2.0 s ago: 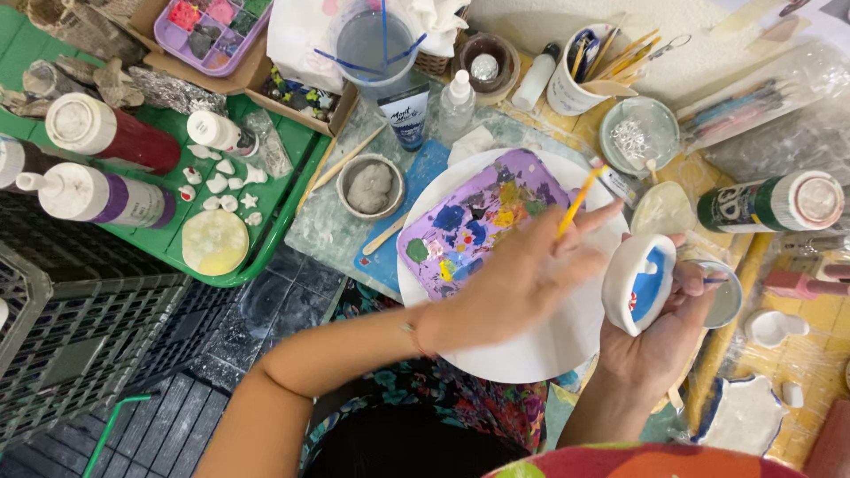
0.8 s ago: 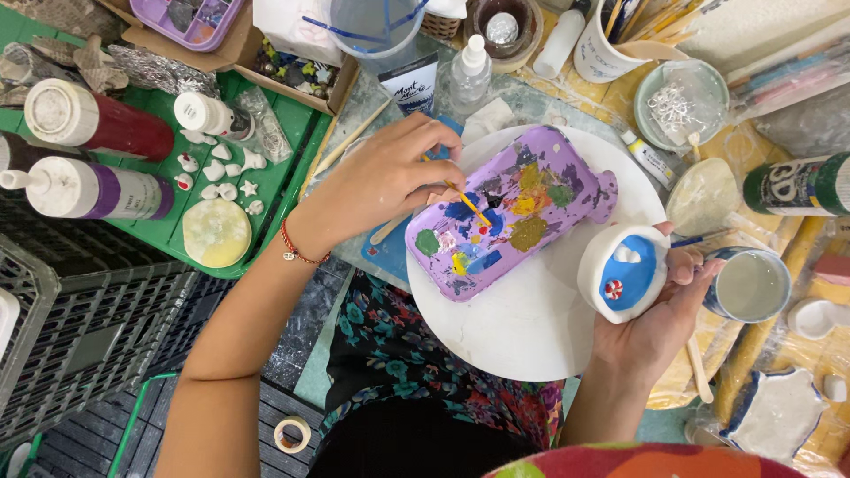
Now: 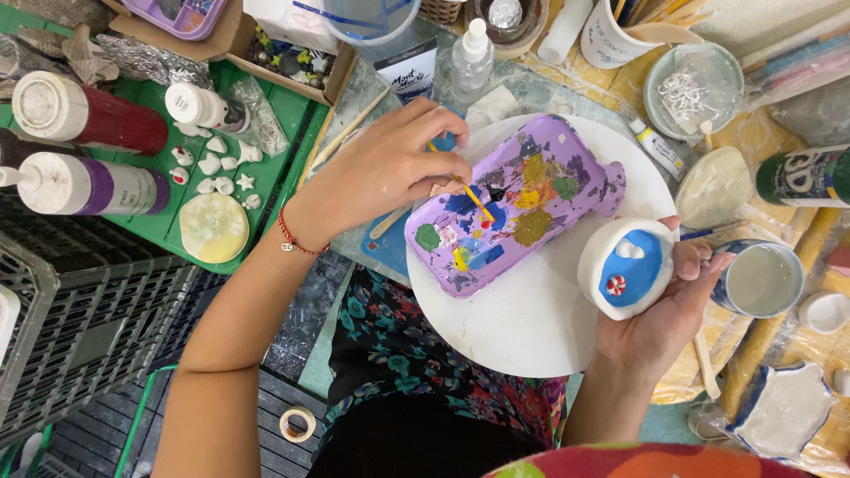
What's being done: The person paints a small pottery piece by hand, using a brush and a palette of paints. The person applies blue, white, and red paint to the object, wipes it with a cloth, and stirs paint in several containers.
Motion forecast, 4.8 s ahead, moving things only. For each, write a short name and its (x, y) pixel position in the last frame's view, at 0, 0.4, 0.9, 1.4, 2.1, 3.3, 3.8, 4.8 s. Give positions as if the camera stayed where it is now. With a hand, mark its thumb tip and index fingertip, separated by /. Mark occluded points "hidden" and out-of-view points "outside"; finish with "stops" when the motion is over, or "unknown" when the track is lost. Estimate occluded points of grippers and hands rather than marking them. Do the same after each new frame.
small white clay dish with blue interior: (627, 267) (624, 268) (623, 269) (624, 270) (631, 263) (690, 175) (732, 188) (715, 136)
thin yellow paintbrush: (464, 187) (470, 189) (467, 188) (464, 189) (460, 170) (443, 146) stops
left hand: (456, 200)/(459, 181) (456, 194)/(462, 178) (465, 194)/(464, 174) (461, 199)/(462, 176) (504, 204)/(522, 152) (552, 164)/outside (585, 202)/outside (599, 111)/outside
right hand: (733, 270)/(697, 264) (733, 269)/(696, 265) (733, 269)/(694, 266) (735, 267)/(695, 266) (761, 245)/(717, 245) outside outside outside

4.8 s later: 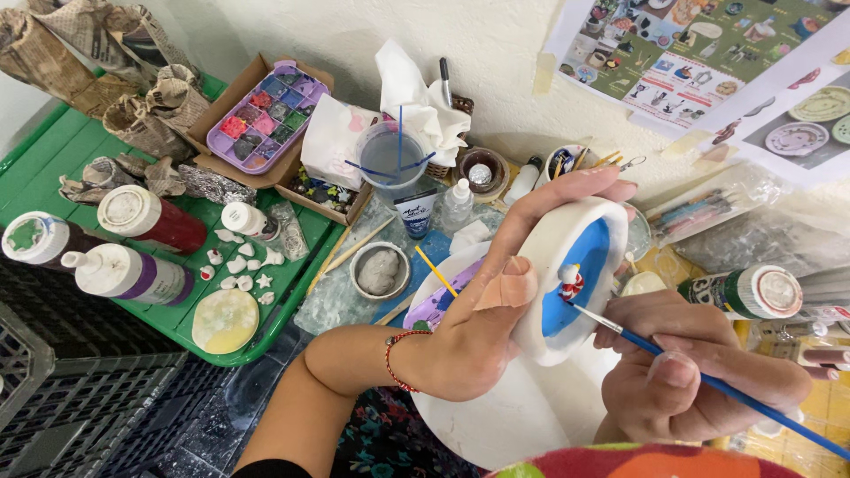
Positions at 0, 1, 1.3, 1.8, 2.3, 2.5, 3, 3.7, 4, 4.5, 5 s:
left hand: (514, 266)/(583, 189) (519, 268)/(578, 198) (520, 267)/(578, 200) (514, 275)/(580, 203) (520, 273)/(580, 198) (521, 273)/(578, 202) stops
right hand: (682, 358)/(704, 342) (689, 358)/(709, 341) (684, 340)/(713, 333) (673, 344)/(708, 341) (670, 347)/(706, 346) (675, 344)/(704, 344) (686, 346)/(671, 357) (670, 337)/(673, 345) (677, 337)/(680, 346) (679, 339)/(687, 345) (682, 345)/(670, 354)

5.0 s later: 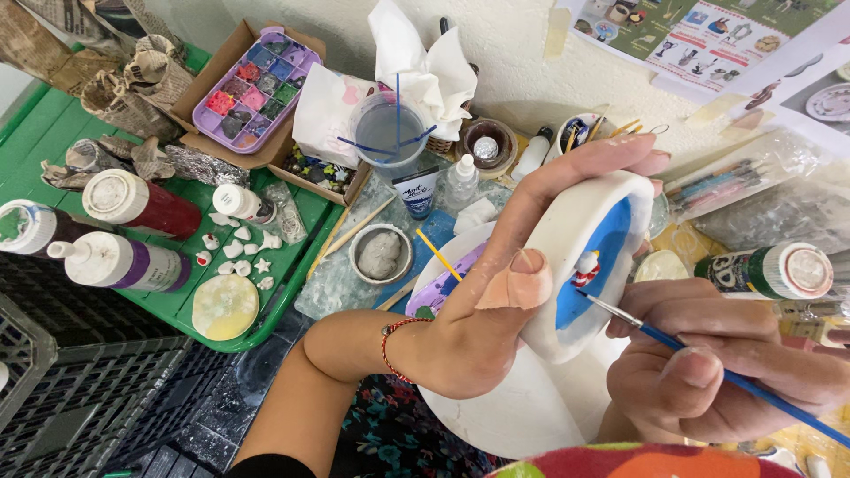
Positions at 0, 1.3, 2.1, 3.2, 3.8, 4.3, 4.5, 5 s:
blue-handled fine paintbrush: (722, 373) (693, 388) (680, 389) (694, 382) (652, 382) stops
right hand: (712, 337)/(695, 343) (674, 364)/(721, 368) (656, 363)/(718, 368) (680, 350)/(723, 363) (641, 346)/(642, 356) (633, 340)/(640, 346) (639, 345)/(645, 357) (641, 350)/(648, 349)

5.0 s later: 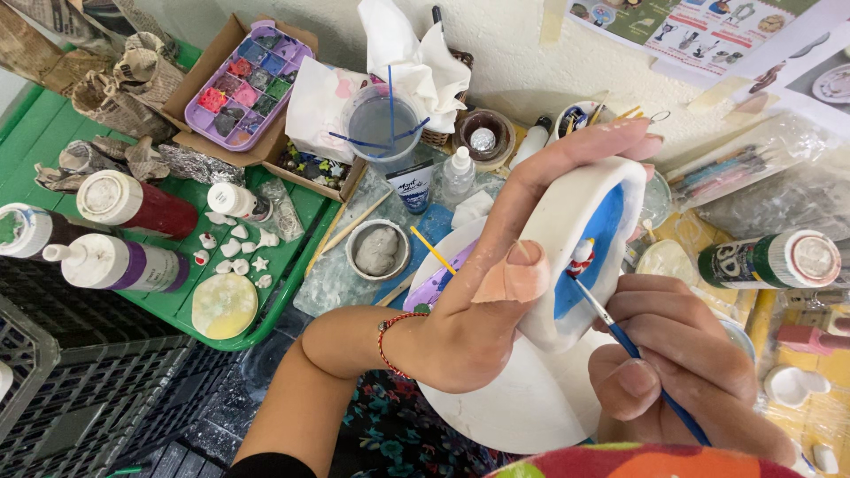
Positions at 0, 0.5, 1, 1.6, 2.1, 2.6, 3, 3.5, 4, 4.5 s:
right hand: (638, 345)/(647, 344) (640, 348)/(659, 343) (667, 369)/(720, 368) (635, 333)/(639, 331) (632, 327)/(646, 333) (655, 354)/(654, 354) (643, 335)/(658, 342) (637, 334)/(663, 346) (637, 341)/(659, 343) (655, 347)/(675, 345)

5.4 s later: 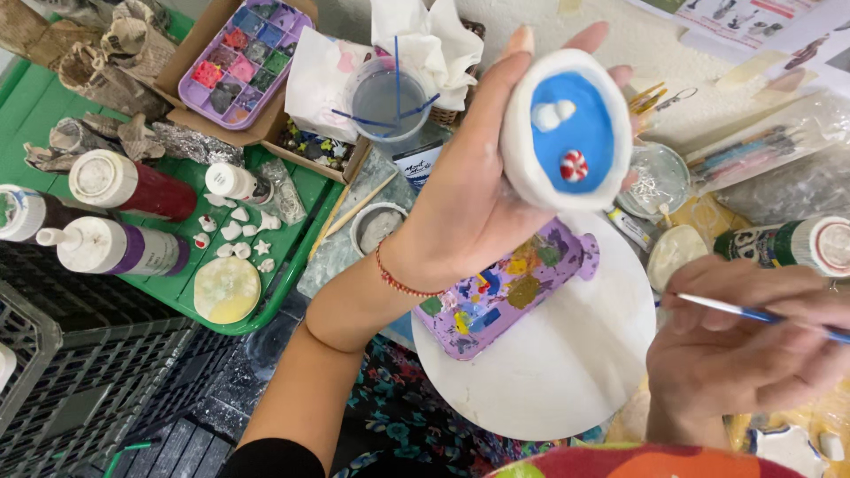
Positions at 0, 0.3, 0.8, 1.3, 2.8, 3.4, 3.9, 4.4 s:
small white clay dish with blue interior: (567, 131) (600, 129) (603, 133) (605, 137) (656, 244) (655, 243) stops
blue-handled fine paintbrush: (768, 317) (607, 299) (574, 311) (570, 315) (745, 390) (708, 382) (703, 381) (727, 383)
left hand: (511, 55)/(600, 36) (543, 52)/(617, 43) (551, 57)/(620, 41) (557, 64)/(619, 27) (630, 230)/(693, 164) unknown
right hand: (795, 328)/(730, 310) (548, 297)/(556, 287) (521, 304)/(528, 293) (519, 307)/(529, 294) (715, 334)/(767, 353) (672, 325)/(748, 360) (664, 325)/(738, 358) (688, 319)/(753, 352)

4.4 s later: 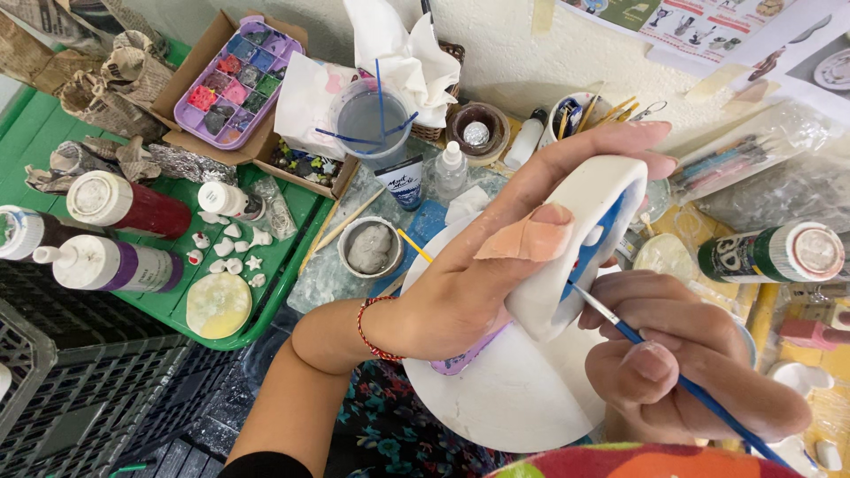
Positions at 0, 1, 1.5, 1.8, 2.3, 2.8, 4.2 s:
right hand: (642, 321)/(701, 349) (634, 320)/(696, 340) (621, 326)/(690, 344) (616, 323)/(688, 342) (636, 332)/(695, 337) (628, 331)/(695, 350) (639, 334)/(702, 344)

